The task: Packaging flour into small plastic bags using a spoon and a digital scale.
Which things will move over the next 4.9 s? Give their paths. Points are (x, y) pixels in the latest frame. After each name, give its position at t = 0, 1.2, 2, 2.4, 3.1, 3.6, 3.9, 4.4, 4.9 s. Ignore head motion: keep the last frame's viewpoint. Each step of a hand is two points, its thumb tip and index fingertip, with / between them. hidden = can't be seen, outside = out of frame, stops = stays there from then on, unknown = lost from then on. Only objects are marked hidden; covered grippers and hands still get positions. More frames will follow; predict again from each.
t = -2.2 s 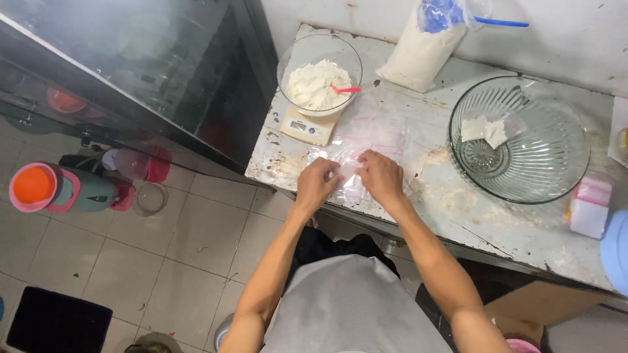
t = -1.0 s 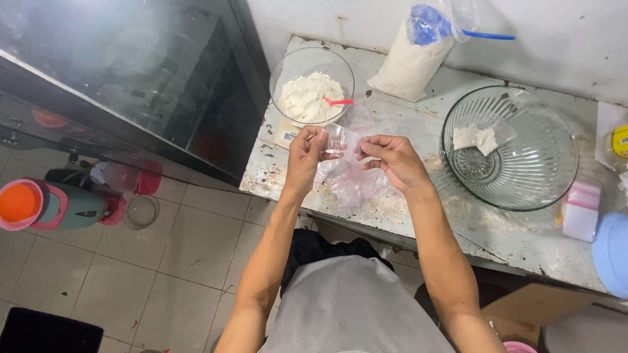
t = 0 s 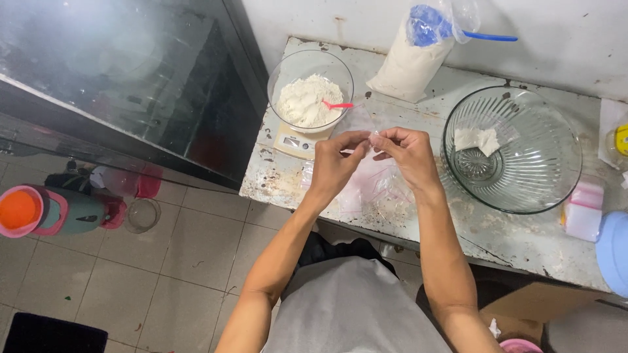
small clear zip bag: (373, 144) (374, 142) (383, 139) (384, 133) (377, 138) (371, 135) (364, 135) (352, 140) (321, 143)
left hand: (368, 145)/(370, 134) (371, 137)/(374, 132) (377, 138)/(371, 137) (386, 144)/(380, 115) (377, 147)/(377, 127) (379, 141)/(373, 117) (370, 142)/(369, 121) (356, 146)/(356, 127) (329, 148)/(326, 129)
right hand: (369, 138)/(372, 140) (376, 141)/(376, 135) (392, 130)/(392, 128) (390, 131)/(387, 128) (390, 135)/(378, 132) (375, 135)/(364, 133) (366, 138)/(362, 132) (356, 140)/(353, 132) (325, 139)/(323, 138)

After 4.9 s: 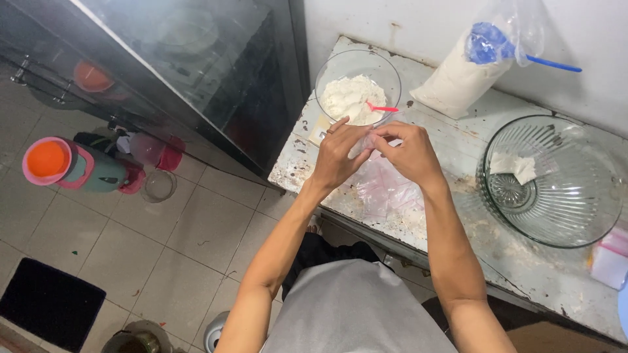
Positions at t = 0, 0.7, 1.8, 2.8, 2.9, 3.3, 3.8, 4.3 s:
small clear zip bag: (367, 141) (325, 112) (318, 110) (326, 97) (333, 91) (350, 86) stops
small red plastic spoon: (382, 109) (374, 107) (350, 115) (368, 90) (376, 81) (386, 78) (375, 82) (364, 78)
left hand: (373, 148)/(375, 128) (341, 114)/(331, 93) (333, 111)/(321, 89) (340, 100)/(327, 76) (347, 94)/(334, 68) (363, 90)/(354, 66) (364, 96)/(359, 70) (363, 89)/(356, 67)
right hand: (373, 138)/(370, 137) (387, 104)/(389, 110) (360, 115)/(355, 117) (375, 91)/(371, 87) (388, 84)/(384, 80) (398, 77)/(394, 77) (383, 78)/(380, 84) (363, 75)/(370, 79)

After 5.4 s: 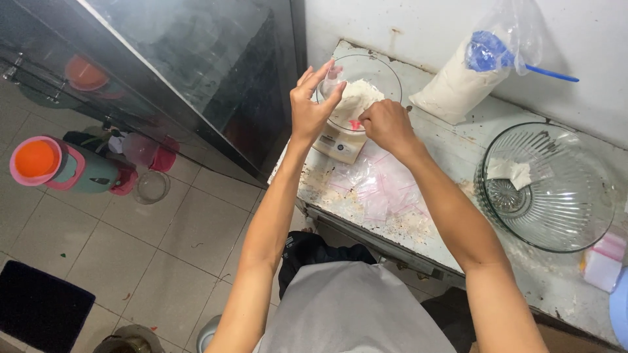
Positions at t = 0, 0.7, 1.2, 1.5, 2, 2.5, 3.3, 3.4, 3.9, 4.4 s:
small clear zip bag: (330, 83) (325, 82) (348, 85) (351, 89) (348, 88) (339, 82) (358, 88) (359, 89) (378, 96) (412, 99)
small red plastic spoon: (358, 124) (352, 98) (384, 74) (375, 79) (359, 78) (375, 109) (374, 116) stops
left hand: (345, 84)/(334, 61) (337, 85)/(326, 62) (362, 90)/(352, 63) (365, 92)/(356, 66) (358, 88)/(353, 65) (354, 85)/(344, 61) (368, 90)/(363, 62) (369, 94)/(363, 64) (374, 86)/(375, 83) (410, 85)/(411, 81)
right hand: (374, 122)/(369, 135) (356, 99)/(354, 99) (400, 72)/(396, 81) (385, 77)/(381, 79) (363, 74)/(368, 78) (384, 104)/(380, 106) (366, 89)/(364, 86) (370, 86)/(368, 88) (391, 83)/(387, 85) (425, 89)/(424, 86)

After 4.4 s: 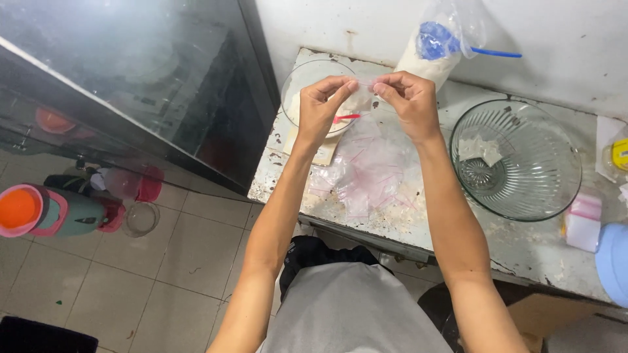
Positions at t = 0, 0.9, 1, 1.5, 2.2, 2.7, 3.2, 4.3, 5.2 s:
small clear zip bag: (363, 96) (440, 120) (442, 124) (443, 140) (403, 125) (371, 116) (381, 118) (413, 125) (501, 151)
left hand: (357, 83)/(358, 79) (436, 113)/(435, 107) (439, 116)/(439, 112) (457, 154)/(452, 128) (409, 136)/(411, 123) (367, 123)/(372, 121) (384, 130)/(386, 122) (408, 116)/(418, 125) (421, 124)/(423, 123)
right hand: (374, 85)/(373, 82) (448, 106)/(445, 108) (451, 110)/(448, 113) (449, 123)/(448, 124) (417, 106)/(415, 105) (388, 93)/(381, 97) (392, 97)/(385, 104) (426, 106)/(417, 113) (498, 142)/(495, 141)

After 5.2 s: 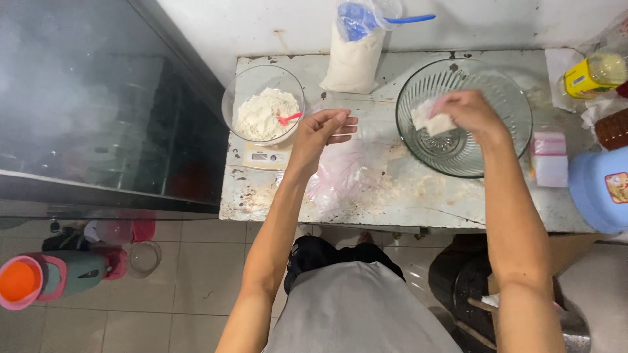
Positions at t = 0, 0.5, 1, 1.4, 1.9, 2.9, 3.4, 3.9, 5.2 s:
small clear zip bag: (439, 118) (423, 114) stops
small clear zip bag: hidden hidden hidden (335, 152) (339, 134) (327, 136) (320, 149) (324, 147) (327, 162)
left hand: (345, 115)/(350, 112) (329, 118)/(334, 113) (308, 170)/(309, 160) (313, 190)/(312, 177) (317, 185)/(313, 167) (323, 156)/(320, 151) (311, 139)/(313, 142) (317, 130)/(317, 136) (325, 156)/(322, 156)
right hand: (434, 109)/(432, 108) (415, 113)/(417, 101) (335, 153)/(338, 141) (335, 157)/(341, 142) (340, 131)/(346, 118) (328, 125)/(335, 117) (322, 135)/(327, 124) (323, 138)/(322, 133) (333, 139)/(335, 141)

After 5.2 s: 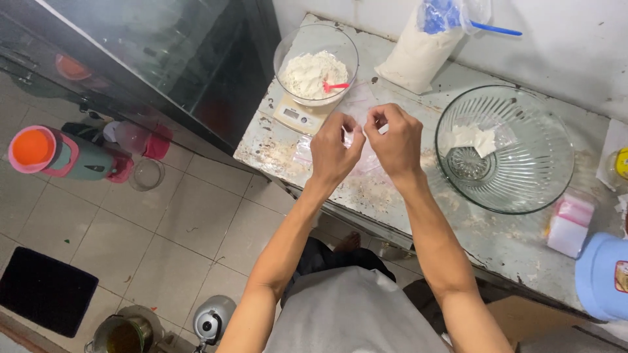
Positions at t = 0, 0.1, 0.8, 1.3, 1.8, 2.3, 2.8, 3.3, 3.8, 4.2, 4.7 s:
small clear zip bag: (357, 135) (359, 124) (318, 79) (313, 68) (285, 59) (272, 48) (270, 48) (263, 48) (292, 51) (298, 57) (285, 49)
small red plastic spoon: (336, 86) (336, 86) (336, 86) (336, 86) (336, 86) (327, 82) (310, 92) (298, 78) (329, 40) (318, 50) (309, 28)
left hand: (358, 129)/(355, 128) (358, 130)/(341, 99) (329, 88)/(323, 58) (323, 76)/(315, 53) (305, 60)/(290, 40) (285, 48)/(275, 28) (285, 51)/(275, 31) (277, 49)/(268, 30) (305, 58)/(296, 35) (311, 62)/(302, 39) (299, 51)/(292, 33)
right hand: (371, 117)/(372, 118) (367, 111)/(369, 110) (323, 80)/(316, 74) (313, 67)/(317, 60) (326, 39)/(325, 33) (341, 77)/(341, 78) (319, 90)/(322, 90) (305, 78)/(303, 77) (337, 40)/(336, 42) (323, 46)/(322, 47) (314, 24)/(314, 22)

